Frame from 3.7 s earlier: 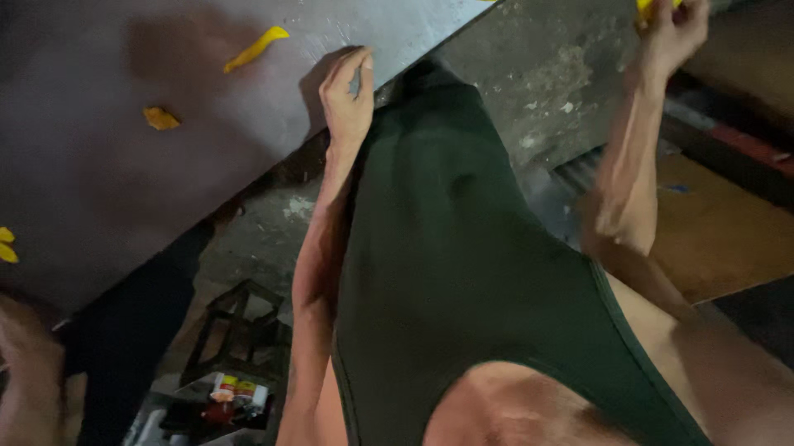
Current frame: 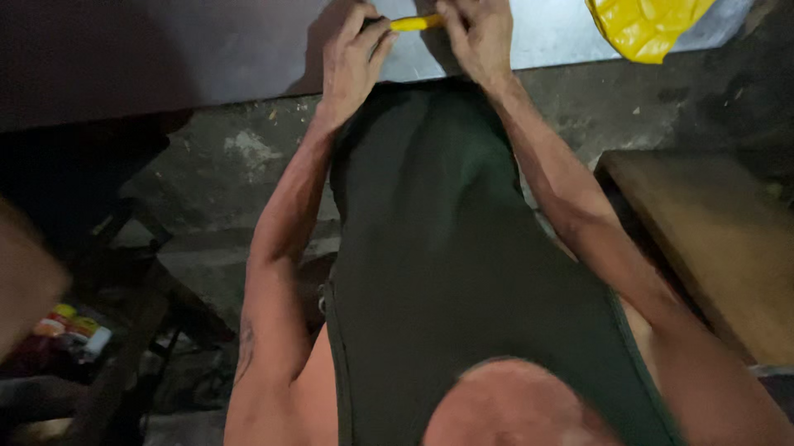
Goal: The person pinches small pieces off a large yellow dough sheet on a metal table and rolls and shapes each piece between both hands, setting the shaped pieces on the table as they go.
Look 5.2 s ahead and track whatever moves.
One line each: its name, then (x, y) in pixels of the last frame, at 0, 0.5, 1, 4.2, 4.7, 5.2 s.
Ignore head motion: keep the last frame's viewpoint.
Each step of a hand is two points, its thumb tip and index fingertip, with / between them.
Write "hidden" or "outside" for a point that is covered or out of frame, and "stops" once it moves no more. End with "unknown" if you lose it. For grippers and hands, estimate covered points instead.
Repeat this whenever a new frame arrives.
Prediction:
right hand: (443, 14)/(446, 5) (458, 12)/(449, 7) (453, 29)/(453, 7) unknown

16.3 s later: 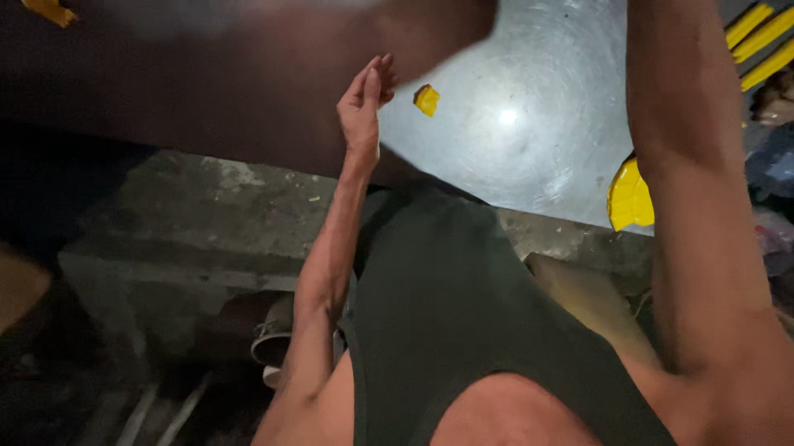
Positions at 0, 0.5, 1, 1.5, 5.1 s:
small yellow dough piece: (427, 100) (427, 100) (516, 204) (570, 266) hidden
left hand: (372, 76)/(376, 57) (378, 100)/(386, 81) (449, 143)/(453, 126) (506, 182)/(510, 168) (444, 164)/(444, 143)

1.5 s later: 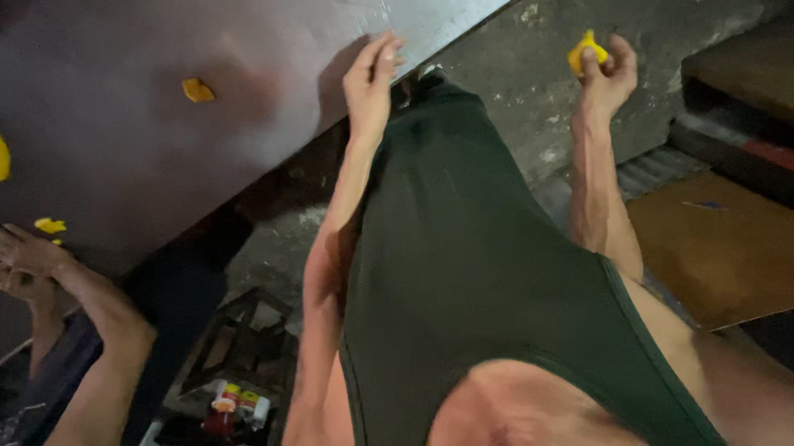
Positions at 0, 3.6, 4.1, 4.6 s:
left hand: (390, 52)/(392, 31) (328, 98)/(307, 82) (352, 99)/(336, 82) (430, 70)/(427, 50)

